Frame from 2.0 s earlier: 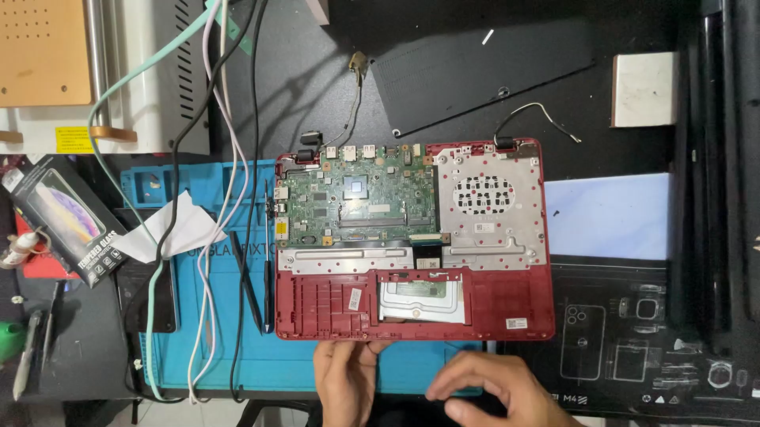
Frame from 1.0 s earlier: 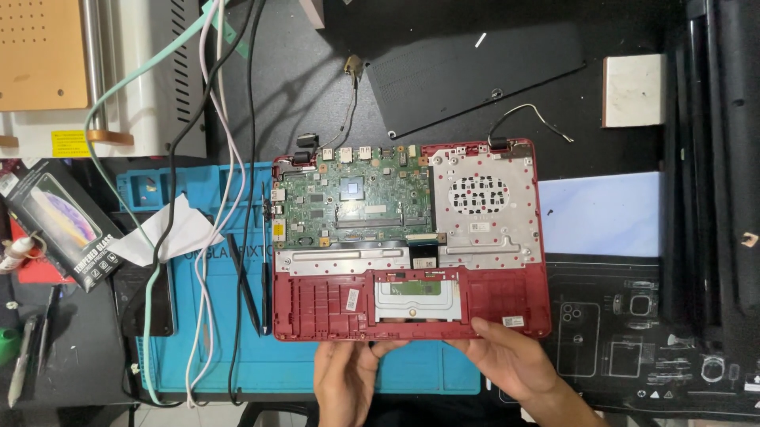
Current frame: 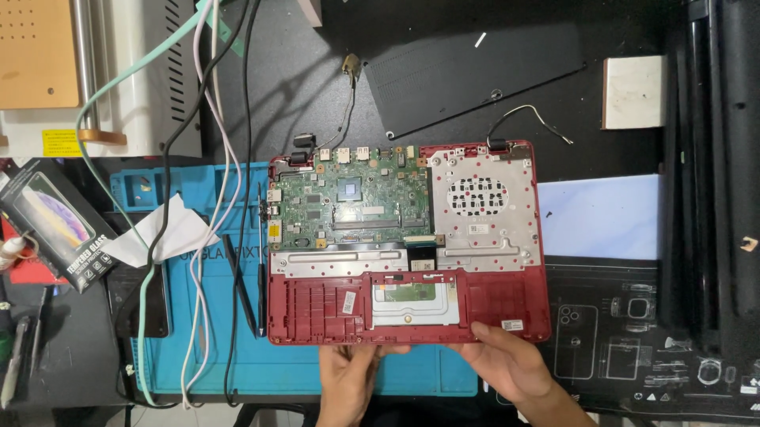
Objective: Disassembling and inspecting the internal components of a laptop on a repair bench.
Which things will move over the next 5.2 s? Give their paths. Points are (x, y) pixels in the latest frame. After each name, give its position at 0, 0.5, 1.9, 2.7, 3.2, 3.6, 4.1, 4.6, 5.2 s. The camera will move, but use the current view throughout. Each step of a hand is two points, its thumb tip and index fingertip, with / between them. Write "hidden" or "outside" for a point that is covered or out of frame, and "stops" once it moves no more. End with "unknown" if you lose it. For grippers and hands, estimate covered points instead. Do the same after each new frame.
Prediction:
left hand: (372, 338)/(370, 312) (370, 334)/(365, 317) (356, 332)/(368, 311) (365, 332)/(363, 322) (360, 337)/(362, 347) (364, 340)/(364, 334) (365, 343)/(363, 335) (369, 341)/(368, 330) (371, 342)/(367, 333)
right hand: (478, 322)/(454, 287) (477, 322)/(446, 286) (481, 321)/(455, 278) (476, 328)/(456, 285) (477, 329)/(450, 286) (478, 329)/(449, 288) (475, 328)/(444, 301) (478, 330)/(450, 301) (477, 332)/(457, 294)

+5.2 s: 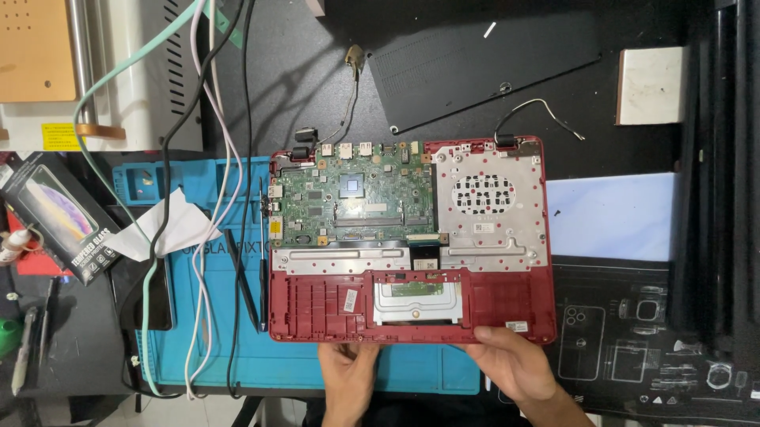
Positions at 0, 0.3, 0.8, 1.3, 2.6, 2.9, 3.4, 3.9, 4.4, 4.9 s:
left hand: (375, 335)/(371, 326) (374, 335)/(372, 325) (372, 335)/(365, 314) (371, 337)/(370, 328) (370, 336)/(372, 315) (368, 337)/(367, 312) (369, 337)/(365, 310) (369, 333)/(369, 313) (378, 343)/(369, 324) (379, 338)/(380, 326)
right hand: (482, 327)/(463, 289) (481, 327)/(461, 285) (482, 328)/(460, 294) (481, 327)/(464, 283) (481, 323)/(473, 273) (481, 325)/(467, 279) (481, 329)/(458, 284) (483, 329)/(464, 285) (484, 328)/(474, 276) (481, 330)/(466, 278)

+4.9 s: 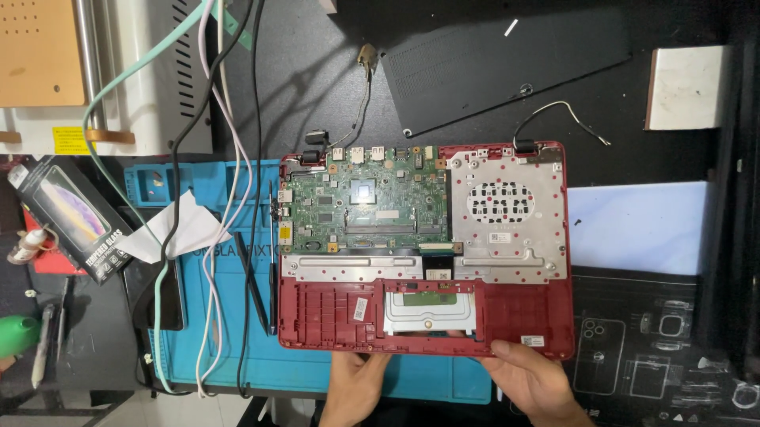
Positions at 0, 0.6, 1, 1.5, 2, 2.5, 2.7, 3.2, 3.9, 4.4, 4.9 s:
left hand: (391, 344)/(392, 331) (389, 346)/(387, 329) (389, 347)/(387, 331) (383, 345)/(381, 340) (382, 340)/(379, 322) (382, 339)/(379, 320) (383, 338)/(382, 320) (378, 340)/(376, 313) (367, 331)/(372, 295) (383, 311)/(367, 280) (375, 315)/(370, 281)
right hand: (499, 342)/(484, 287) (500, 343)/(484, 292) (501, 341)/(484, 295) (501, 341)/(488, 291) (499, 344)/(499, 285) (498, 344)/(491, 290) (497, 343)/(495, 287) (494, 339)/(491, 284) (480, 326)/(473, 278) (479, 314)/(484, 275) (477, 317)/(475, 277)

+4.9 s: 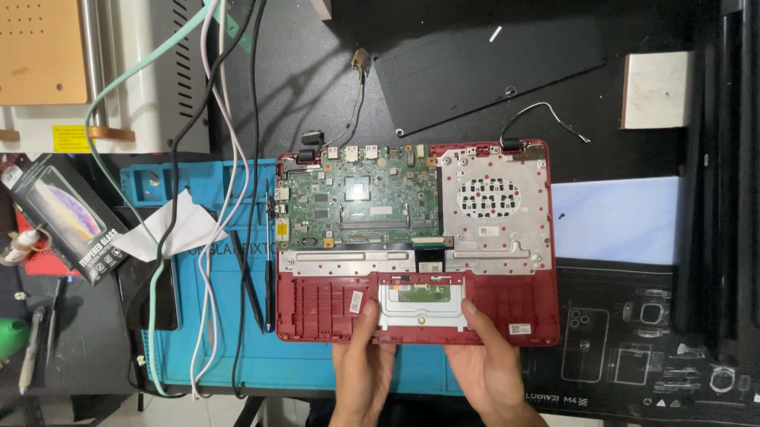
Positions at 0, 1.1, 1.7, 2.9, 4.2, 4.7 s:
left hand: (369, 306)/(363, 275) (392, 326)/(373, 283) (398, 321)/(373, 284) (386, 314)/(378, 296) (346, 309)/(377, 291) (348, 314)/(357, 295)
right hand: (466, 307)/(465, 268) (477, 315)/(462, 274) (461, 312)/(468, 276) (476, 306)/(442, 282) (481, 307)/(454, 271) (480, 310)/(449, 279)

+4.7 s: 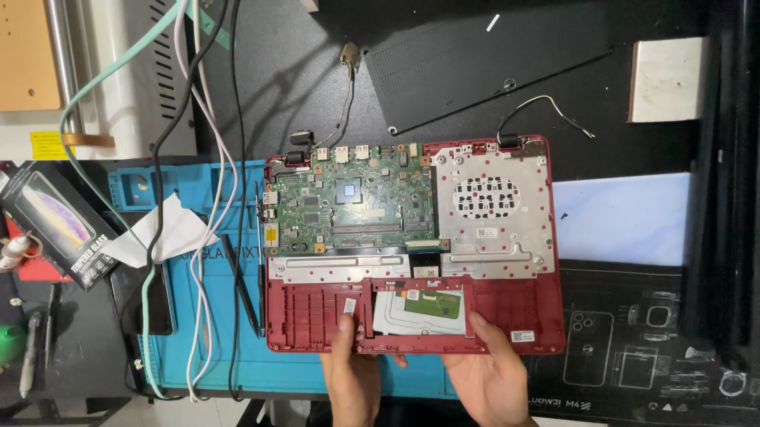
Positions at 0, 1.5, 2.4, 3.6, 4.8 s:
left hand: (343, 318)/(353, 297) (359, 318)/(363, 303) stops
right hand: (479, 313)/(447, 280) (474, 315)/(436, 288) (481, 326)/(452, 294) (490, 325)/(475, 287) (482, 334)/(462, 288)

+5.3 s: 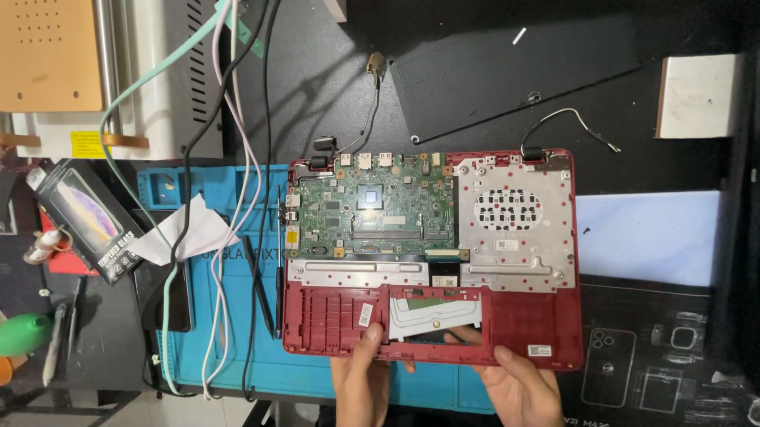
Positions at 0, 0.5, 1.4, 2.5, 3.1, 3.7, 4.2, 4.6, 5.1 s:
left hand: (374, 329)/(375, 304) (374, 327)/(364, 296) (375, 326)/(364, 297) (386, 325)/(357, 290) stops
right hand: (504, 348)/(489, 306) (503, 349)/(498, 304) (504, 348)/(497, 306) (495, 333)/(489, 287) (497, 331)/(478, 291) (496, 328)/(464, 299) (494, 330)/(469, 296) (494, 328)/(465, 297) (493, 330)/(474, 293)

